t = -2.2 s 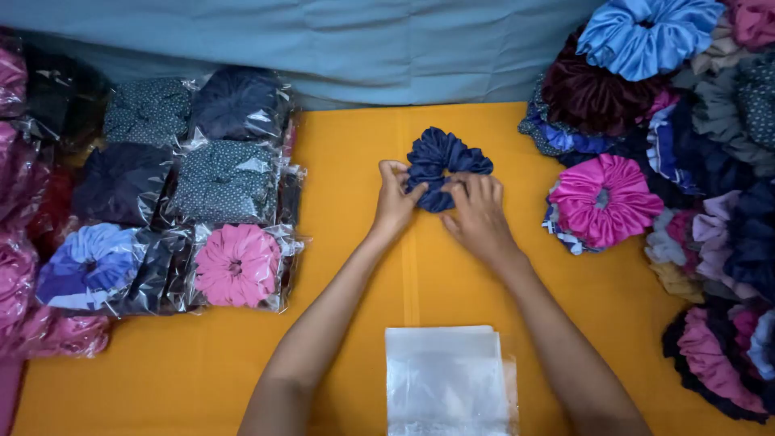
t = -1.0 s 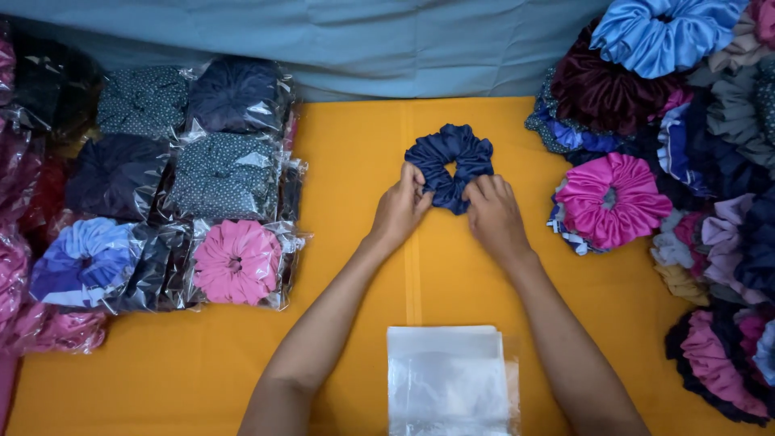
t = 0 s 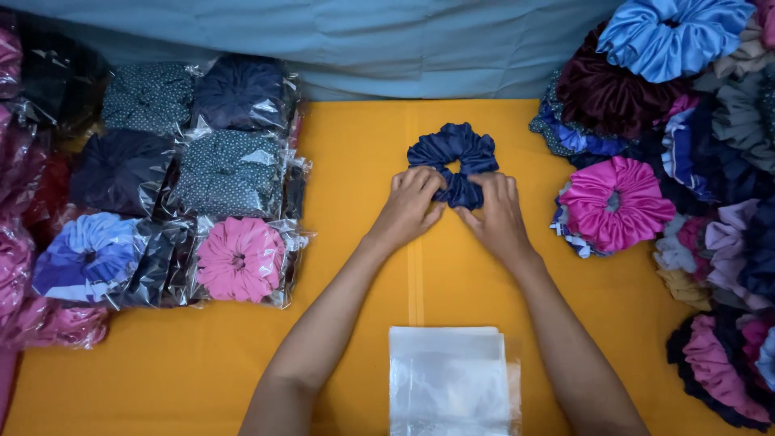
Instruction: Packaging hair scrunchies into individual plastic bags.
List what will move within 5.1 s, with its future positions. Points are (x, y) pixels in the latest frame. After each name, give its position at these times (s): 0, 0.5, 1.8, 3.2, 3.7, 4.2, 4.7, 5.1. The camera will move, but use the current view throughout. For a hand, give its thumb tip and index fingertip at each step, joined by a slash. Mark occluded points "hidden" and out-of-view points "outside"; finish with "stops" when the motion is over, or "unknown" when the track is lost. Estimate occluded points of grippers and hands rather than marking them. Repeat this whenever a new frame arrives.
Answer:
right hand: (460, 211)/(468, 181) (474, 210)/(470, 195) (453, 215)/(455, 200) (450, 212)/(455, 198) (474, 208)/(474, 199) (475, 203)/(470, 200) (465, 207)/(457, 191) (448, 216)/(453, 191)

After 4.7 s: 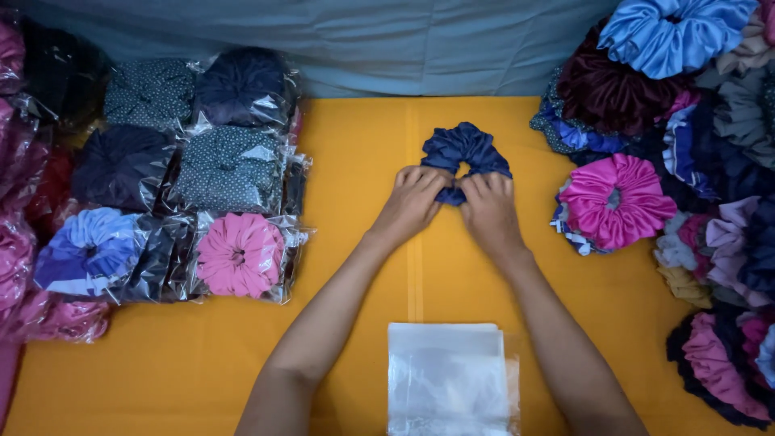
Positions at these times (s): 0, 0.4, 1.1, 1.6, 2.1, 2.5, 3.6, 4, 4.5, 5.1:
right hand: (466, 203)/(458, 188) (449, 212)/(455, 188) (470, 203)/(460, 190) (451, 213)/(457, 192) (484, 196)/(478, 195) (468, 207)/(460, 192) (454, 204)/(462, 186) (492, 193)/(488, 193) (473, 206)/(462, 201) (464, 204)/(450, 179)

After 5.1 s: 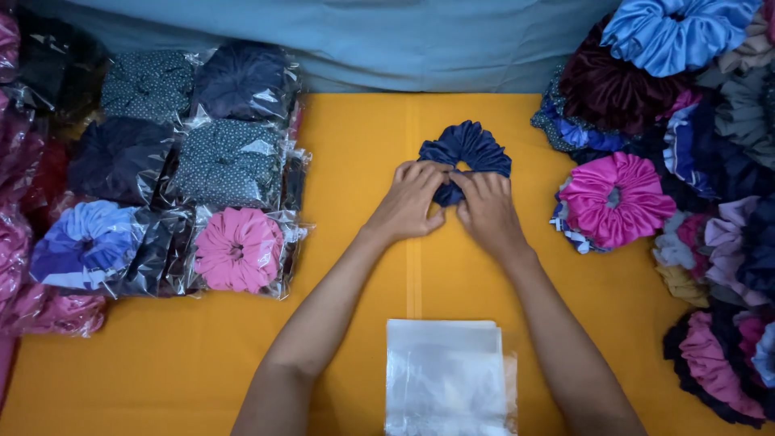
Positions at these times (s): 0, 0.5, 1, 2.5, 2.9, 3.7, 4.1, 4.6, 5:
left hand: (444, 213)/(446, 186) (448, 198)/(447, 184) (445, 199)/(448, 193) (437, 197)/(445, 176) (433, 193)/(447, 187) (440, 194)/(443, 185) (438, 192)/(449, 185) (443, 197)/(450, 190) (446, 197)/(446, 191)
right hand: (464, 199)/(450, 174) (451, 212)/(451, 194) (477, 199)/(473, 193) (469, 201)/(458, 186) (479, 203)/(470, 185) (461, 213)/(465, 186) (482, 194)/(480, 194) stops

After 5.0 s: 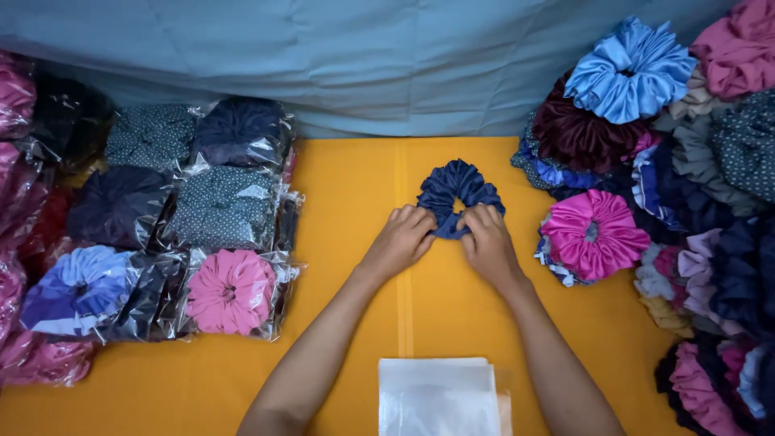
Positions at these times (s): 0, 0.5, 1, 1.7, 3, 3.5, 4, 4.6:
navy blue satin scrunchie: (459, 200) (461, 195) (460, 196) (460, 196) (484, 247) (490, 268) (495, 248) (451, 264)
clear plastic bag: (448, 413) (448, 413) (443, 395) (429, 300) (407, 209) (430, 201) stops
left hand: (432, 237)/(432, 231) (435, 230)/(440, 223) (428, 225)/(437, 223) (415, 211)/(427, 210) (397, 202)/(397, 196) (425, 235)/(432, 225) (427, 239)/(425, 231) (424, 234)/(422, 227)
right hand: (470, 234)/(464, 233) (461, 254)/(456, 244) (452, 361)/(449, 356) (471, 260)/(468, 253) (483, 243)/(455, 219) (494, 260)/(481, 224) (509, 249)/(509, 204) (455, 257)/(447, 231)

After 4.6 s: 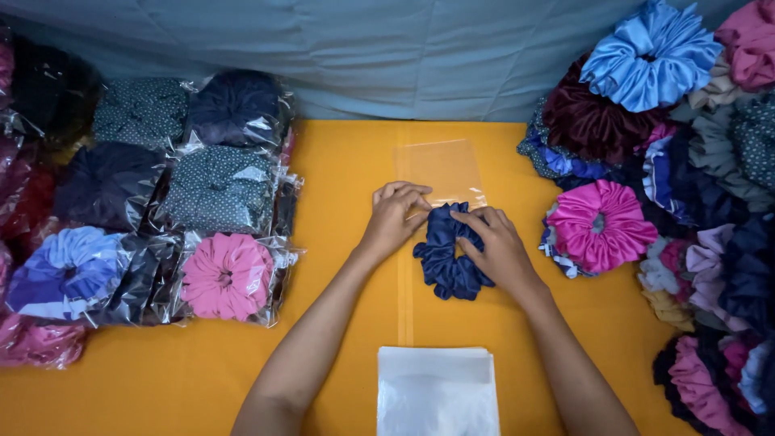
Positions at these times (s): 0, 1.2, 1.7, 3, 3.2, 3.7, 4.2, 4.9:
navy blue satin scrunchie: (457, 249) (455, 231) (458, 228) (464, 227) (463, 225) (462, 219) (463, 211) (462, 199)
clear plastic bag: (441, 182) (440, 164) (451, 167) (448, 177) (450, 176) (441, 173) (443, 172) (448, 171)
left hand: (429, 218)/(428, 211) (435, 203)/(439, 197) (431, 212)/(432, 187) (436, 215)/(412, 192) (433, 215)/(415, 193) (424, 212)/(416, 195) (426, 207)/(422, 201) (421, 211)/(422, 195)
right hand: (460, 243)/(453, 216) (460, 222)/(464, 199) (461, 218)/(485, 176) (478, 220)/(487, 178) (480, 217)/(486, 181) (455, 230)/(441, 219) (448, 217)/(443, 188) (451, 224)/(451, 182)

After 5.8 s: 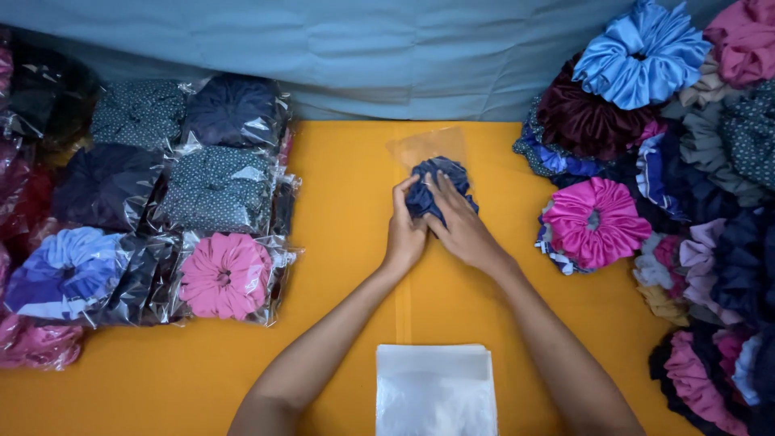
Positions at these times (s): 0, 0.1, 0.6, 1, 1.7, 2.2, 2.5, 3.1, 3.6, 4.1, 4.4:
navy blue satin scrunchie: (440, 193) (439, 193) (438, 186) (446, 184) (460, 190) (462, 193) (458, 192) (454, 183) stops
clear plastic bag: (431, 173) (431, 171) (429, 174) (435, 173) (454, 185) (462, 183) (456, 185) (449, 182) stops
left hand: (426, 221)/(416, 177) (424, 220)/(418, 176) (416, 221)/(413, 176) (426, 222)/(429, 177) (434, 236)/(444, 189) (436, 233)/(440, 184) (439, 230)/(439, 185) (436, 233)/(441, 185) (443, 227)/(425, 176) (426, 221)/(426, 192) (426, 227)/(429, 197)
right hand: (429, 218)/(428, 177) (430, 219)/(425, 185) (434, 199)/(423, 166) (443, 205)/(433, 173) (459, 215)/(450, 173) (453, 223)/(456, 189) (442, 222)/(443, 196) (440, 213)/(441, 186) (446, 196)/(442, 171) (437, 205)/(429, 171) (431, 210)/(435, 183)

